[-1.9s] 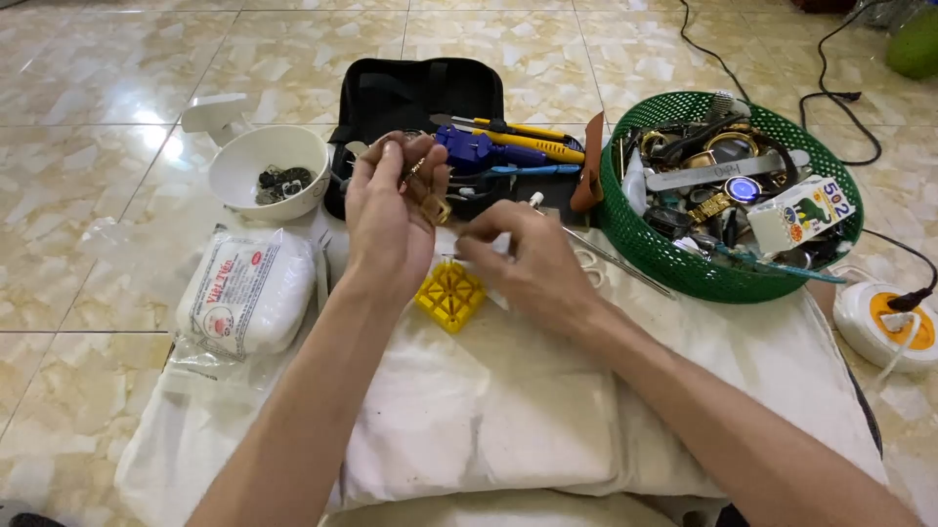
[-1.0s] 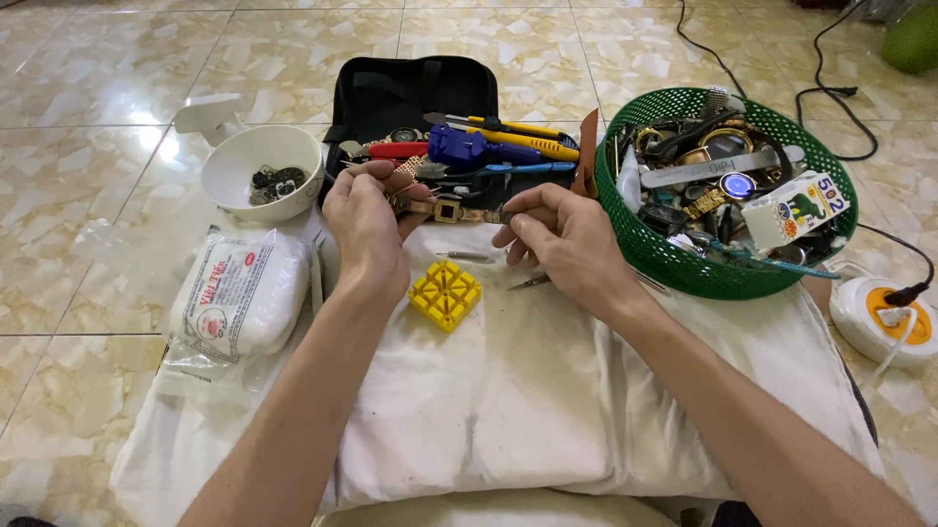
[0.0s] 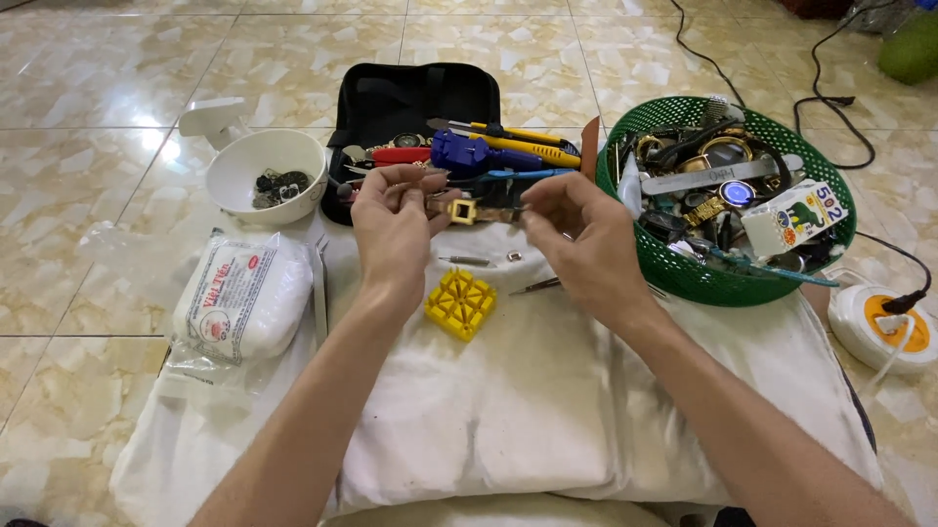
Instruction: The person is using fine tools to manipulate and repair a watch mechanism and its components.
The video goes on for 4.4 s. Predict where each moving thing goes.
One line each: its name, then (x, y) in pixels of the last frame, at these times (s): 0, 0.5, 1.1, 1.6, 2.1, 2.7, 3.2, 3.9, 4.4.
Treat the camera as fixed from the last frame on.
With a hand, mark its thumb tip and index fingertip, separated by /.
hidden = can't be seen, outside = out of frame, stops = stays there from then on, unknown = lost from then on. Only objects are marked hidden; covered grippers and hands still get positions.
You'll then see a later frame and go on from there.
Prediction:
gold bracelet watch: (463, 212) (467, 211) (465, 210) (468, 225) (472, 235) (464, 235) (474, 233) (489, 229) (490, 230)
left hand: (409, 188)/(423, 170) (452, 183)/(447, 162) (462, 215)/(468, 204) (468, 228)/(480, 213) (469, 212)/(466, 219) (460, 209)/(480, 216) (478, 249)/(484, 236) (488, 240)/(497, 235) (494, 244)/(501, 235)
right hand: (529, 224)/(522, 201) (532, 217)/(527, 195) (549, 231)/(535, 223) (561, 254)/(549, 243) (541, 239)/(518, 232) (536, 253)/(511, 240) (532, 251)/(518, 233) (525, 245)/(519, 228) (519, 247)/(518, 230)

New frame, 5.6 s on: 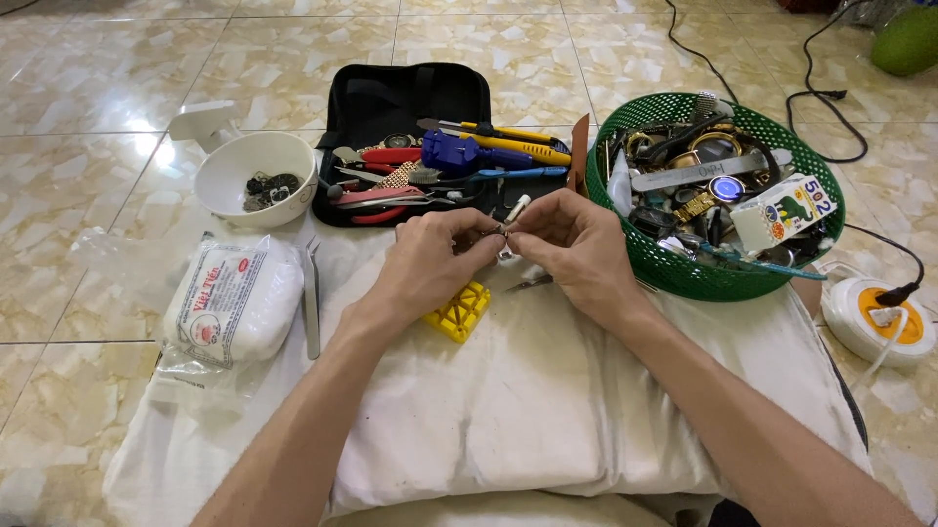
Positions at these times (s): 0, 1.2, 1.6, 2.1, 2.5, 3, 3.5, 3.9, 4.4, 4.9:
gold bracelet watch: (484, 231) (485, 241) (476, 239) (475, 244) (479, 243) (480, 239) (474, 251) (448, 255) (446, 245) (469, 227)
thin dark metal pin punch: (531, 285) (531, 285) (531, 285) (531, 285) (531, 285) (531, 285) (531, 285) (540, 305) stops
left hand: (502, 246)/(500, 234) (500, 248)/(504, 242) (507, 252)/(508, 233) (507, 258)/(510, 246) (506, 255)/(510, 247) (500, 251)/(506, 244) (482, 211)/(488, 224) (450, 263)/(461, 240) (448, 234)/(459, 226) (472, 240)/(481, 231)
right hand: (514, 245)/(518, 223) (513, 256)/(516, 228) (517, 253)/(526, 227) (514, 251)/(519, 231) (520, 246)/(509, 232) (513, 244)/(501, 235) (525, 247)/(510, 234) (527, 252)/(503, 241) (514, 259)/(504, 251) (522, 245)/(507, 230)

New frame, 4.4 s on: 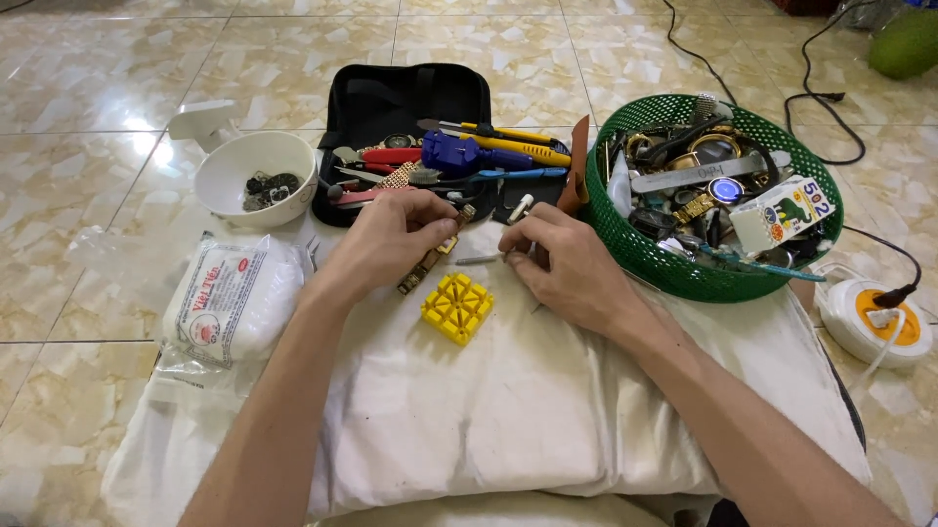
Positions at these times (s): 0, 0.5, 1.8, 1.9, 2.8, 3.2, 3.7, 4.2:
gold bracelet watch: (444, 244) (468, 227) (475, 239) (475, 238) (454, 245) (460, 236) (471, 231) (483, 226)
yellow watch band holder block: (456, 307) (456, 307) (456, 307) (456, 307) (452, 306) (494, 269) (498, 257) (499, 259)
left hand: (446, 234)/(458, 226) (470, 239)/(479, 230) (492, 252)/(501, 230) (489, 248)/(498, 231) (463, 226)/(472, 219) (465, 220)/(467, 215) (478, 228)/(486, 218) (484, 227)/(492, 215)
right hand: (513, 258)/(502, 251) (520, 245)/(506, 230) (508, 246)/(501, 235) (508, 248)/(500, 235) (484, 288)/(462, 274) (473, 296)/(499, 237) (503, 242)/(515, 207) (495, 235)/(496, 186)

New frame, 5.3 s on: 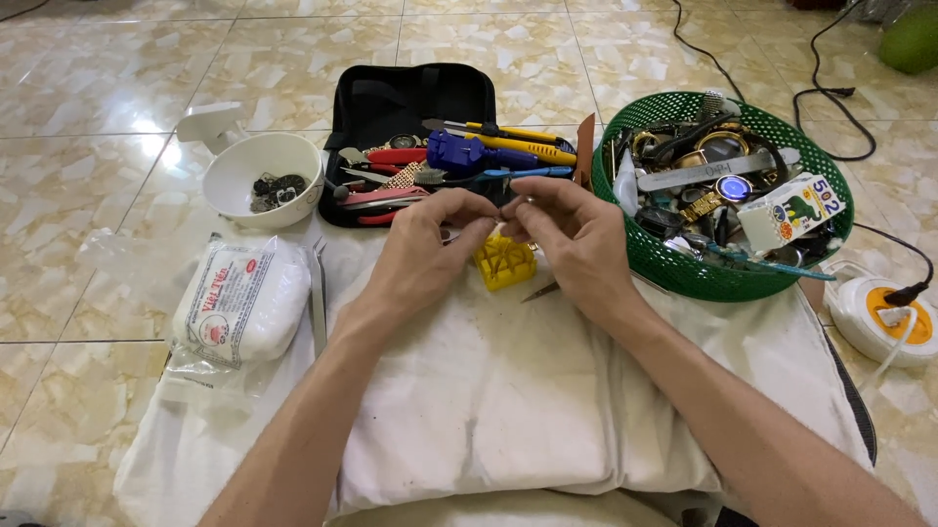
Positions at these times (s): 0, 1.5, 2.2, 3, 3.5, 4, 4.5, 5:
left hand: (489, 228)/(499, 213) (493, 253)/(492, 247) (494, 256)/(488, 241) (495, 255)/(489, 238) (494, 257)/(490, 241) (492, 247)/(504, 228) (485, 249)/(502, 231) (499, 244)/(508, 213)
right hand: (521, 214)/(513, 185) (522, 224)/(514, 210) (516, 219)/(502, 195) (512, 225)/(498, 208) stops

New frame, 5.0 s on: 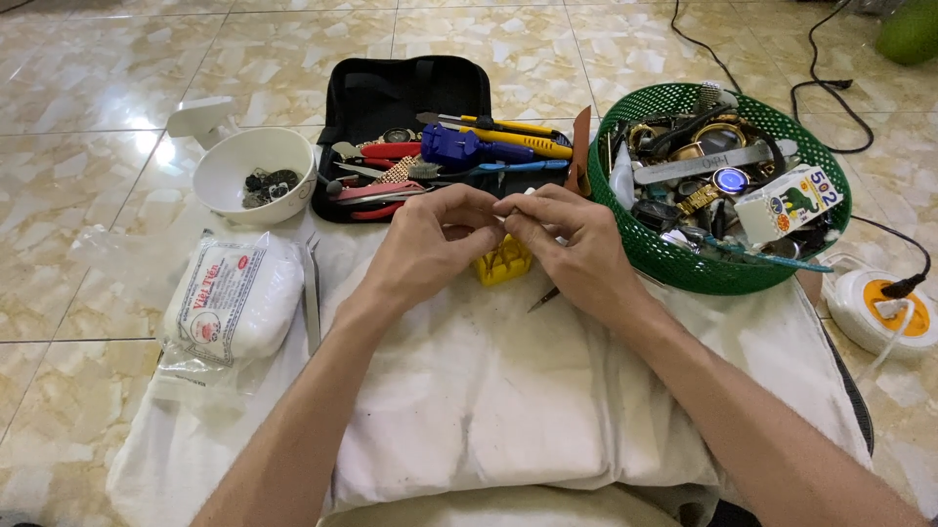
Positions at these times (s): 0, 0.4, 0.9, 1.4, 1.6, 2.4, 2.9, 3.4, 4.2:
left hand: (495, 240)/(504, 208) (500, 240)/(503, 197) (499, 215)/(504, 203) (499, 222)/(504, 210) stops
right hand: (508, 222)/(494, 205) (507, 221)/(494, 192) (524, 221)/(515, 199) (523, 226)/(513, 199) (524, 225)/(511, 199) (537, 216)/(527, 198) (513, 250)/(509, 231) stops

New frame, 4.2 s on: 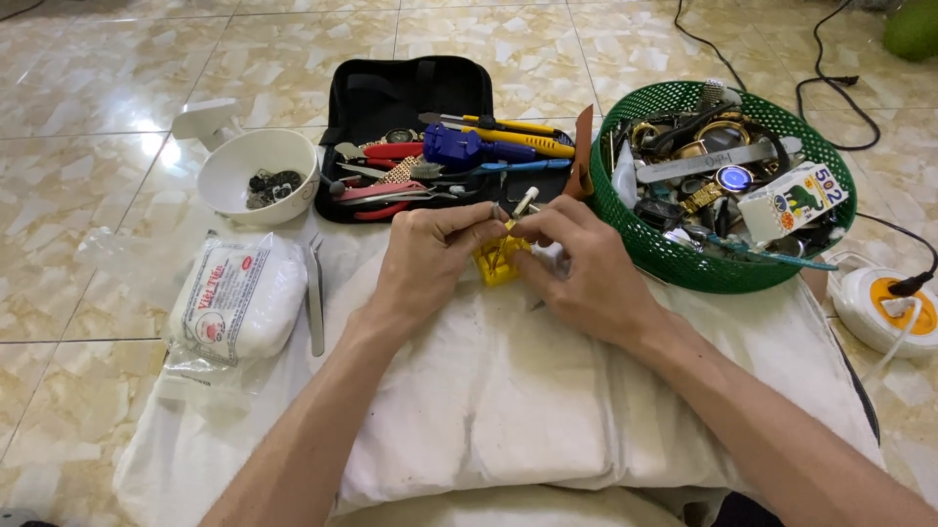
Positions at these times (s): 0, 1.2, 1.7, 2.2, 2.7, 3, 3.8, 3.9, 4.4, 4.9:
gold bracelet watch: (491, 230) (487, 232) (481, 226) (476, 225) (476, 219) (484, 233) (486, 234) (487, 231) (475, 221) (456, 221)
yellow watch band holder block: (500, 255) (498, 254) (496, 255) (497, 252) (498, 251) (499, 253) (500, 253) (500, 250) (503, 250) (508, 223)
left hand: (503, 228)/(505, 205) (490, 221)/(495, 208) (489, 220)/(490, 203) (482, 224)/(484, 208) (481, 216)/(482, 203) (485, 220)/(489, 204) (487, 220)/(492, 207) (485, 221)/(490, 207) (476, 210)/(481, 205) (470, 202)/(483, 205)
right hand: (513, 256)/(509, 234) (506, 282)/(496, 252) (509, 279)/(483, 252) (510, 277)/(486, 250) (506, 280)/(496, 252) (505, 282)/(493, 252) (498, 278)/(497, 246) (502, 267)/(503, 242) (502, 289)/(489, 217) (518, 245)/(472, 225)

